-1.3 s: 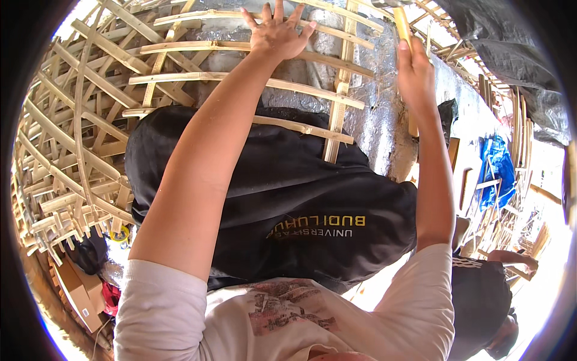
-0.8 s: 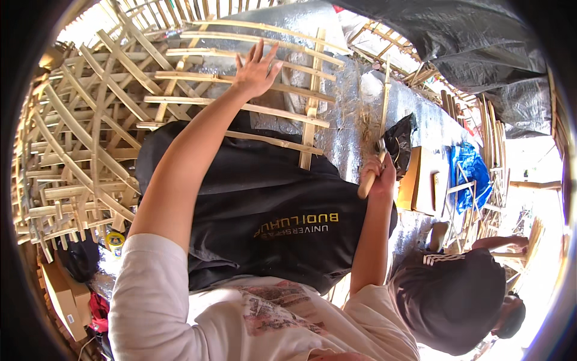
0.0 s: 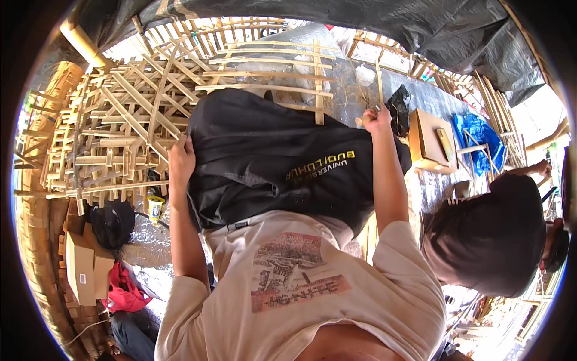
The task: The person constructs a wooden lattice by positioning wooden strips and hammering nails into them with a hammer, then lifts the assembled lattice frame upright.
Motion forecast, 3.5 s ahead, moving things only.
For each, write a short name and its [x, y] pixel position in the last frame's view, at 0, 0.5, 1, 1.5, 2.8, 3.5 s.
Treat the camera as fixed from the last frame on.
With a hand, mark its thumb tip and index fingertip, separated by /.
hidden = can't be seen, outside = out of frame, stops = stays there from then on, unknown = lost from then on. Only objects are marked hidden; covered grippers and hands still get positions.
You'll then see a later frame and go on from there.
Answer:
wooden-handled hammer: [371, 116] [381, 118] [380, 125] [383, 133] [371, 122] [353, 96]
left hand: [187, 137]/[186, 143] [191, 134]/[190, 138] [220, 83]/[214, 86] [230, 69]/[221, 66] [225, 68]/[215, 72] [221, 75]/[212, 75]
right hand: [381, 102]/[375, 106] [396, 100]/[390, 108] [390, 109]/[385, 115] [392, 116]/[386, 124] [374, 105]/[367, 107] [347, 83]/[342, 90]

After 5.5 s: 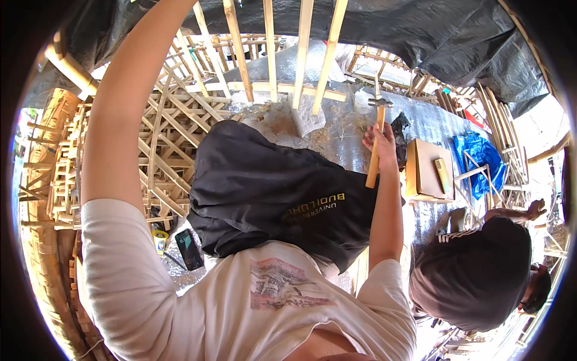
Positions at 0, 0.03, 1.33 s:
wooden-handled hammer: [377, 142] [375, 141] [380, 82]
bamboo lattice frame: [266, 41] [265, 40] [269, 77]
left hand: outside outside [268, 35]/[271, 23]
right hand: [376, 124]/[376, 124] [375, 123]/[375, 123] [364, 56]/[367, 53]

